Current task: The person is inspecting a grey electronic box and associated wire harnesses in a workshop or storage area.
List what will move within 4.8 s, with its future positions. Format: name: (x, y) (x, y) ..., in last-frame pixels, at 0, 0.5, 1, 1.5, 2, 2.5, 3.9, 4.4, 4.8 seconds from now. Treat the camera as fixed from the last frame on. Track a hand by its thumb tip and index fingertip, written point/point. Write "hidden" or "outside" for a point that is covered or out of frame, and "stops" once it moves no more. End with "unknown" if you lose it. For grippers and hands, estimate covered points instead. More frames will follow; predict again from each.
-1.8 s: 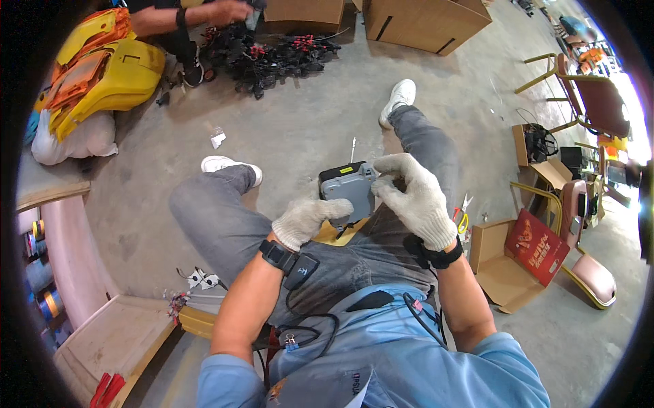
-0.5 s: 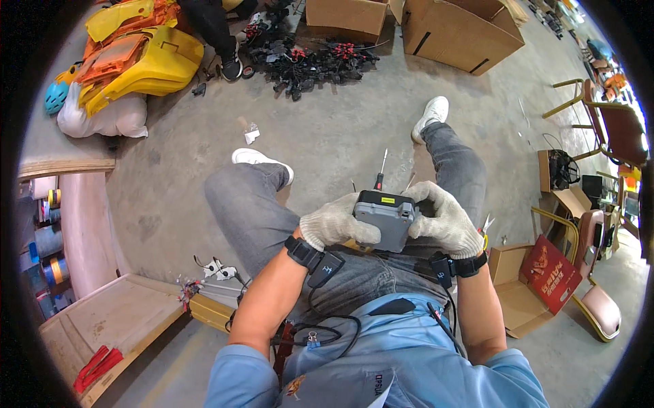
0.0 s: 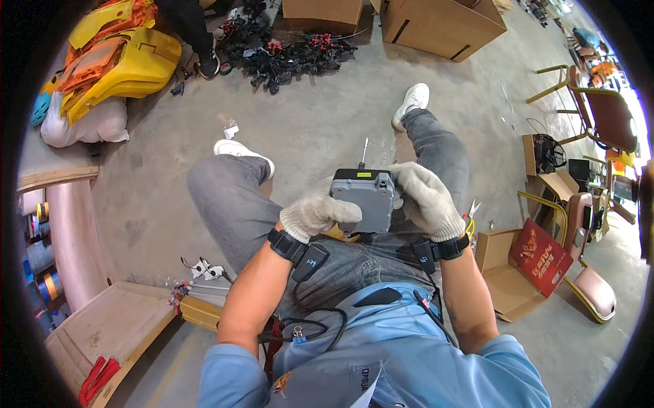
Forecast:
grey and black electronic box: (363, 199) (373, 185) (361, 192) (356, 116) (364, 112) (367, 111) hidden (366, 110) (367, 111)
left hand: (361, 216)/(383, 187) (371, 197)/(378, 173) (368, 188)/(354, 167) (329, 85)/(316, 88) (312, 77)/(302, 77) (310, 77)/(314, 76) (308, 72)/(307, 66) (303, 65)/(308, 67) (298, 65)/(308, 67)
right hand: (398, 180)/(382, 172) (377, 205)/(386, 173) (362, 206)/(370, 179) (362, 123)/(367, 110) (372, 119)/(371, 102) (376, 116)/(375, 101) unknown

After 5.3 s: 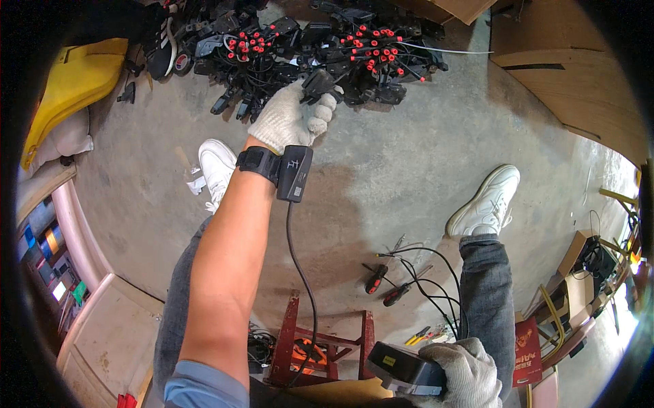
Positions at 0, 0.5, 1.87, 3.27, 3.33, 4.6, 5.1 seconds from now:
dark grey wire harness module: (318, 85) (340, 90) (336, 101) (327, 98) (327, 98) (328, 90) (319, 83)
left hand: (310, 78)/(334, 91) (313, 73)/(333, 83) (320, 89)/(330, 76) (311, 79)/(321, 71) (311, 80)/(321, 71) (338, 108)/(315, 69) (320, 92)/(316, 62)

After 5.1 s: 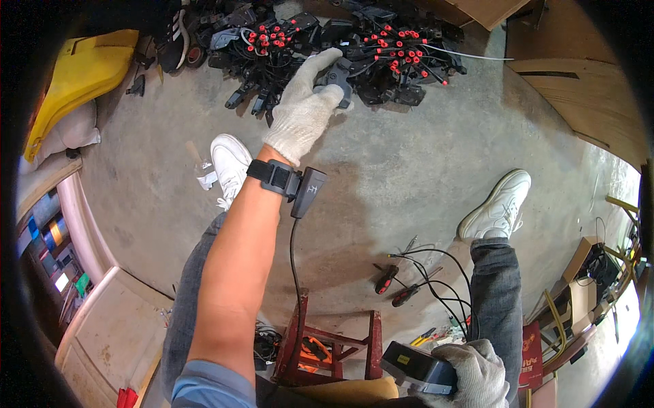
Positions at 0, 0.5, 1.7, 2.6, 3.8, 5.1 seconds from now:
dark grey wire harness module: (338, 82) (360, 93) (359, 98) (364, 105) (379, 105) (338, 83)
left hand: (339, 90)/(335, 60) (338, 77)/(349, 75) (340, 91)/(343, 76) (349, 92)/(345, 83) (325, 88)/(353, 89) (323, 78)/(312, 71)

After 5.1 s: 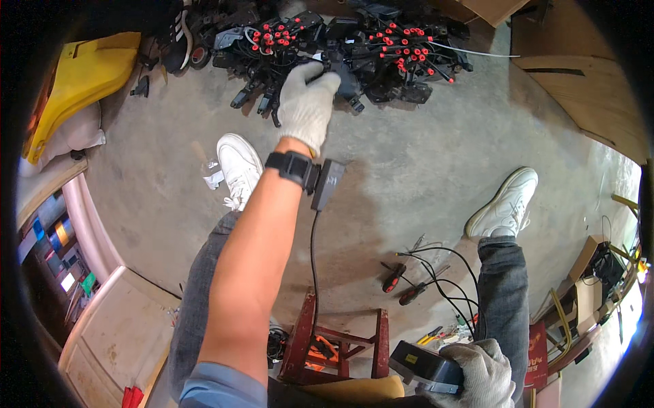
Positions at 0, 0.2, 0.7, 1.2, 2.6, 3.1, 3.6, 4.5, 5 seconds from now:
dark grey wire harness module: (344, 82) (357, 91) (353, 80) (340, 74) (340, 15) (349, 73) (339, 68) (338, 68) (344, 63)
left hand: (330, 77)/(318, 70) (344, 90)/(342, 96) (356, 88)/(360, 91) (339, 85)/(340, 83) (348, 34)/(331, 27) (356, 85)/(343, 80) (337, 78)/(327, 50) (318, 67)/(341, 67) (320, 72)/(341, 70)
right hand: (428, 385)/(453, 352) (430, 385)/(454, 350) (431, 385)/(453, 352) (429, 386)/(452, 352) (434, 382)/(460, 350) (444, 371)/(450, 349) (431, 382)/(452, 350) stops

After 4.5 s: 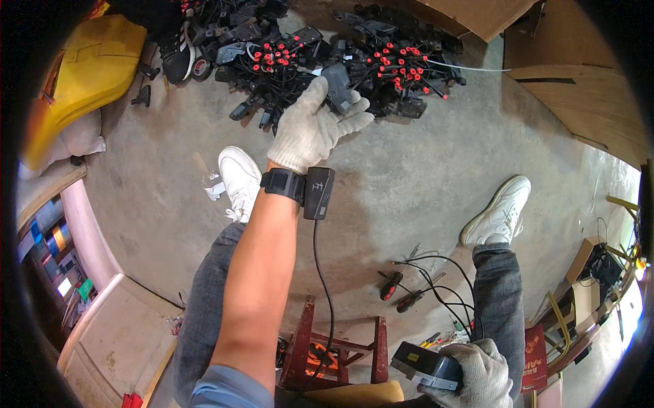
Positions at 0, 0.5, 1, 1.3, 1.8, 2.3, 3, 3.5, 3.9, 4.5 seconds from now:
grey and black electronic box: (427, 366) (427, 367) (428, 366) (428, 367) (429, 360) (440, 336) (422, 373) (445, 364) (438, 361) (433, 357)
left hand: (318, 82)/(340, 82) (319, 87)/(340, 85) (329, 99)/(341, 99) (319, 114)/(331, 112) (351, 162)/(362, 166) (403, 341)/(394, 298) (409, 387)/(407, 333) (439, 368)/(427, 325) (427, 364)/(415, 321) (413, 355)/(403, 317)
right hand: (429, 383)/(450, 351) (429, 382)/(450, 351) (430, 383)/(452, 351) (430, 383)/(452, 352) (428, 384)/(453, 352) (437, 356)/(470, 317) (417, 392)/(443, 349) (429, 384)/(445, 336) (419, 378)/(441, 337) (413, 377)/(434, 334)

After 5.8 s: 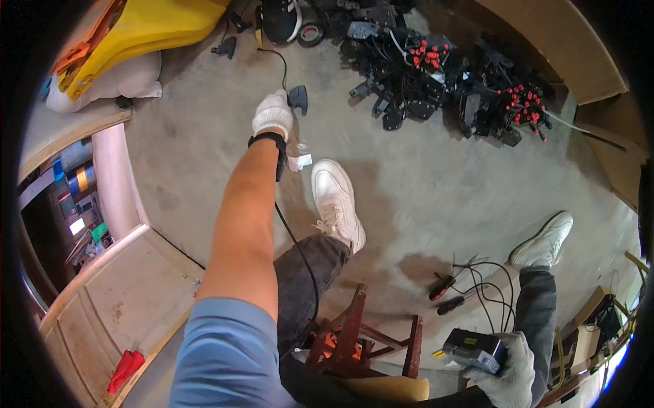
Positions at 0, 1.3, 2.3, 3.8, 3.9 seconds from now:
grey and black electronic box: (473, 351) (479, 344) (440, 386) (406, 394) (406, 392)
dark grey module with short cable: (297, 99) (325, 133) stops
left hand: (282, 105)/(284, 99) (394, 232)/(381, 221) (428, 402)/(452, 360) (394, 406)/(398, 381) (390, 402)/(399, 380)
right hand: (472, 367)/(496, 341) (474, 362)/(501, 329) (432, 405)/(453, 371) (440, 278)/(439, 272) (440, 281)/(439, 276)

